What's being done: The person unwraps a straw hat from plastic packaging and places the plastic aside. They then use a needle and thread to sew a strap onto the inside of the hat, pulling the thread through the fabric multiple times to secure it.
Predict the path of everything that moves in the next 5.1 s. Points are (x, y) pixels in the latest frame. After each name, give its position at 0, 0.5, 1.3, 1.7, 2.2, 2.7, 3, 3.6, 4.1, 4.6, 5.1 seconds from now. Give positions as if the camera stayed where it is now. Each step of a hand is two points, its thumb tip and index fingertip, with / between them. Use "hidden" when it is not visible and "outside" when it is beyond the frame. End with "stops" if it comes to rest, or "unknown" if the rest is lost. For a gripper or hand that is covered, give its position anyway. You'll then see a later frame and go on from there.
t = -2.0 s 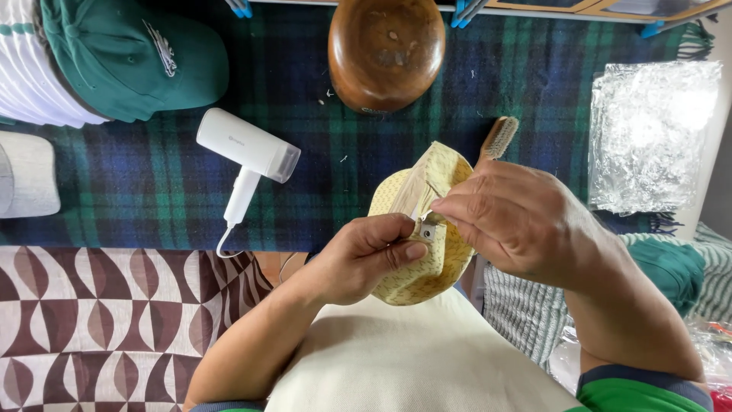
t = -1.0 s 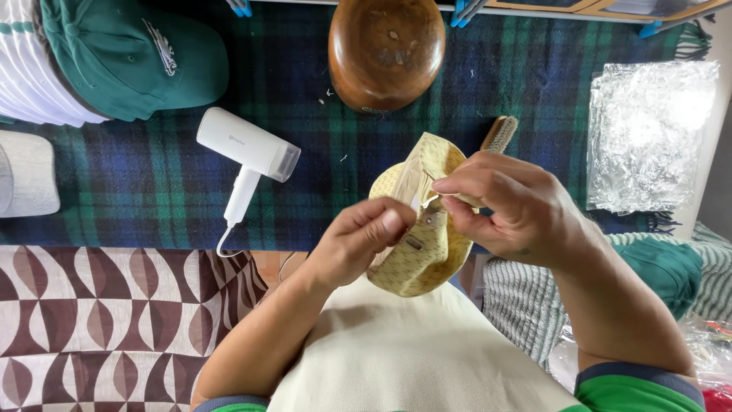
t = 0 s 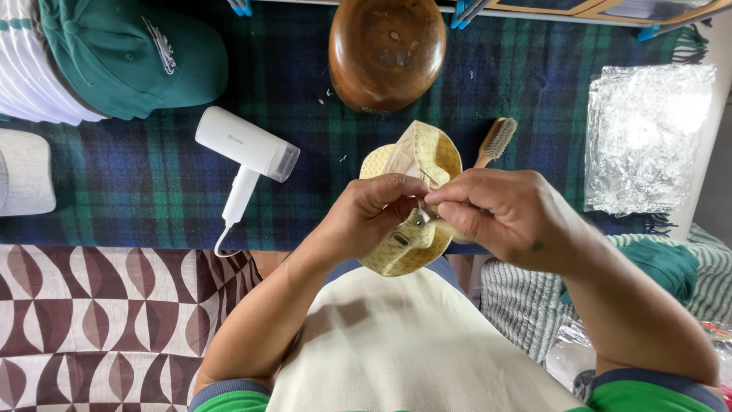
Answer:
yellow patterned cap with strap: (412, 199) (402, 204) (409, 210) (408, 206) (417, 177) (422, 213) (428, 222) (432, 236) (440, 221) (417, 229) (406, 210)
left hand: (416, 202)/(429, 191) (421, 204)/(423, 199) (423, 197)/(399, 208) (426, 197)/(405, 205) (423, 188)/(440, 181) (412, 178)/(423, 176) (421, 191)/(429, 179) (420, 216)/(430, 199) (423, 221)/(438, 214) (413, 221)/(430, 212) (427, 206)/(428, 210)
right hand: (446, 209)/(428, 200) (442, 232)/(432, 202) (443, 204)/(440, 187) (447, 189)/(441, 188) (442, 186)/(436, 183) (444, 219)/(447, 165) (451, 167)/(446, 157) (462, 208)/(454, 181) (526, 173)/(521, 156) (451, 213)/(439, 202) (439, 222)/(430, 192)

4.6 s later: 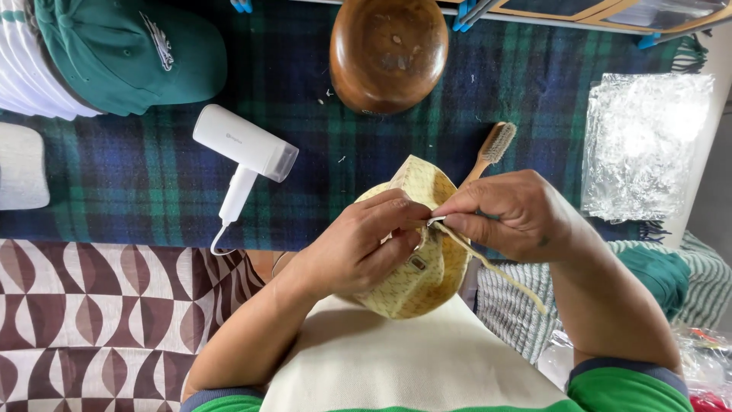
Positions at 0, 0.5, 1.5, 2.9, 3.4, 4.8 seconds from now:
yellow patterned cap with strap: (416, 238) (406, 220) (400, 242) (407, 240) (408, 216) (421, 216)
left hand: (413, 231)/(430, 222) (427, 217)/(428, 219) (422, 233)/(431, 221) (414, 226)/(424, 232) (414, 214)/(417, 216) (418, 196)/(419, 180)
right hand: (451, 223)/(439, 211) (438, 233)/(431, 202) (444, 225)/(436, 225) (446, 247)/(429, 226) (435, 215)/(432, 206) (441, 175)/(432, 166)

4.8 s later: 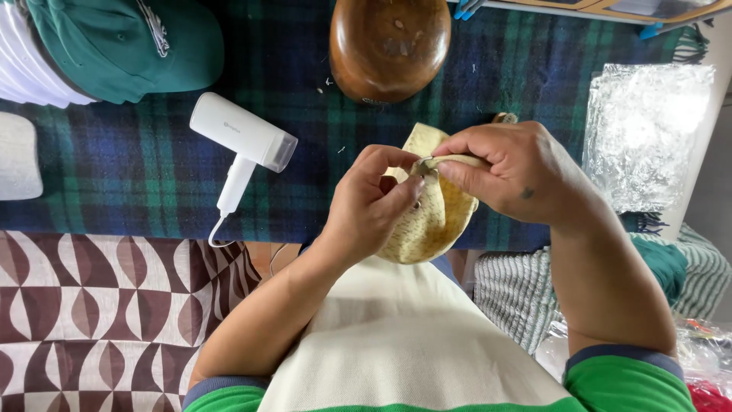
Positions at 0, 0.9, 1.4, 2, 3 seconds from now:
yellow patterned cap with strap: (423, 201) (428, 202) (399, 193) (368, 163) (405, 196)
left hand: (420, 182)/(421, 166) (425, 187)/(440, 169) (424, 177)/(433, 162) (411, 170)/(416, 171) (396, 220)/(398, 213)
right hand: (444, 159)/(435, 150) (455, 167)/(451, 160) (451, 169)/(444, 174) (423, 205)/(431, 164) (438, 194)/(439, 176)

